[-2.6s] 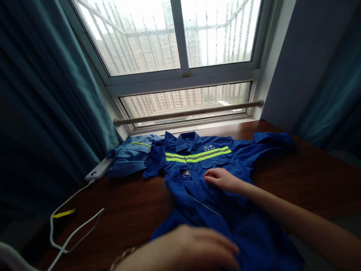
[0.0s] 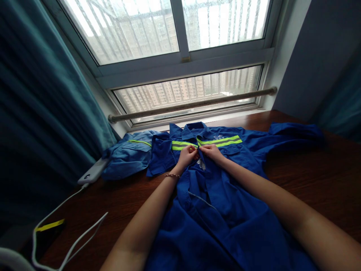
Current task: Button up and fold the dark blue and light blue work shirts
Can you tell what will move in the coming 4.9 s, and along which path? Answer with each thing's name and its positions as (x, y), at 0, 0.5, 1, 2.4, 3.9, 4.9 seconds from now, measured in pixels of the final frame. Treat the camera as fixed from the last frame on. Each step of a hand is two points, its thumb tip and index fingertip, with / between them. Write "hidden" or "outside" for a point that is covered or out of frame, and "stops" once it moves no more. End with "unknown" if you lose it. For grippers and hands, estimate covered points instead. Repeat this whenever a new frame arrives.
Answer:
left hand: (199, 150)/(196, 151) (197, 152)/(196, 151) (196, 153)/(193, 157) (196, 148)/(195, 149) (195, 149)/(190, 148) (195, 167)/(192, 168)
right hand: (200, 148)/(198, 151) (201, 151)/(197, 150) (201, 150)/(196, 149) (200, 154)/(195, 149) (198, 153)/(196, 151) (205, 179)/(203, 176)

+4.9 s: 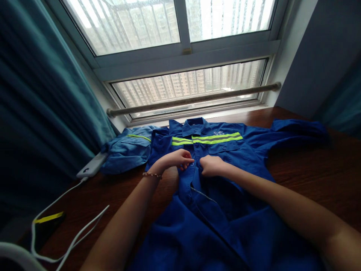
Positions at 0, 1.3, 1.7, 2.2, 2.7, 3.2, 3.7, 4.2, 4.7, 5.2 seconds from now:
dark blue work shirt with reflective stripes: (215, 184) (218, 173) (217, 172) (217, 172) (217, 172) (217, 173) (217, 173) (217, 172) (216, 171) (214, 166)
left hand: (195, 162)/(192, 163) (204, 149)/(200, 148) (204, 150)/(201, 148) (202, 148)/(200, 146) (198, 145)/(198, 146) (201, 147)/(198, 148) (201, 149)/(196, 145) (205, 150)/(201, 144) (197, 144)/(194, 140) (198, 148)/(194, 145)
right hand: (205, 175)/(203, 171) (208, 145)/(208, 142) (207, 148)/(205, 144) (208, 143)/(203, 141) (205, 144)/(200, 143) (202, 150)/(204, 145) (203, 147)/(204, 145) (204, 145)/(207, 145) (204, 155)/(207, 150) (215, 149)/(215, 148)

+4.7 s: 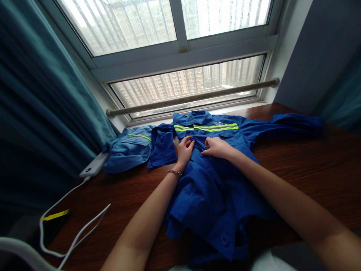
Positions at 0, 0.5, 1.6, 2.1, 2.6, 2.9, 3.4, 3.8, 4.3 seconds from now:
dark blue work shirt with reflective stripes: (215, 168) (213, 163) (215, 156) (216, 162) (215, 165) (215, 163) (219, 163) (210, 150) (205, 150)
left hand: (196, 142)/(193, 138) (197, 146)/(193, 143) (226, 165)/(220, 164) (255, 245)/(238, 213) unknown
right hand: (203, 152)/(206, 147) (214, 146)/(214, 146) (211, 135)/(208, 135) (209, 136)/(207, 136) (209, 157)/(198, 146) (211, 153)/(202, 147) (204, 151)/(202, 145) (201, 149)/(201, 146) (210, 144)/(209, 141)

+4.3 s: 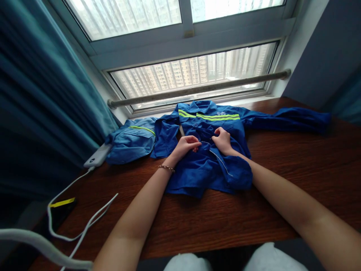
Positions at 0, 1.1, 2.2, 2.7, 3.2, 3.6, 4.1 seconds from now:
left hand: (202, 145)/(200, 145) (202, 140)/(199, 137) (202, 140)/(202, 136) (199, 138)/(195, 139) (195, 139)/(188, 138) (199, 136)/(198, 141) (196, 136)/(196, 140)
right hand: (214, 138)/(213, 135) (209, 139)/(206, 133) (206, 138)/(204, 134) (200, 143)/(199, 138) (199, 141)/(198, 137) (201, 140)/(202, 137) (199, 140)/(202, 135)

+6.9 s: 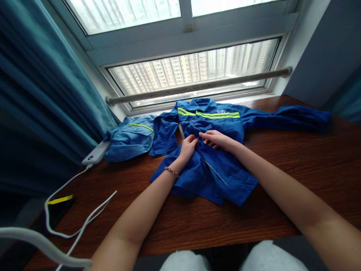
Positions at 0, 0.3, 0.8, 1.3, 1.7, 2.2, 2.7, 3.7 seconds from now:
dark blue work shirt with reflective stripes: (208, 148) (210, 143) (211, 140) (209, 142) (209, 143) (210, 146) stops
left hand: (199, 138)/(198, 141) (201, 135)/(202, 137) (206, 175)/(207, 158) (206, 174)/(199, 177) (211, 178)/(210, 174) (205, 168)/(206, 170) (208, 169)/(207, 169) (209, 168)/(206, 166)
right hand: (201, 139)/(205, 140) (225, 150)/(228, 149) (244, 139)/(244, 140) (235, 151)/(234, 149) (224, 165)/(223, 161) (214, 170)/(209, 172) (214, 167)/(209, 169) (211, 166)/(210, 166)

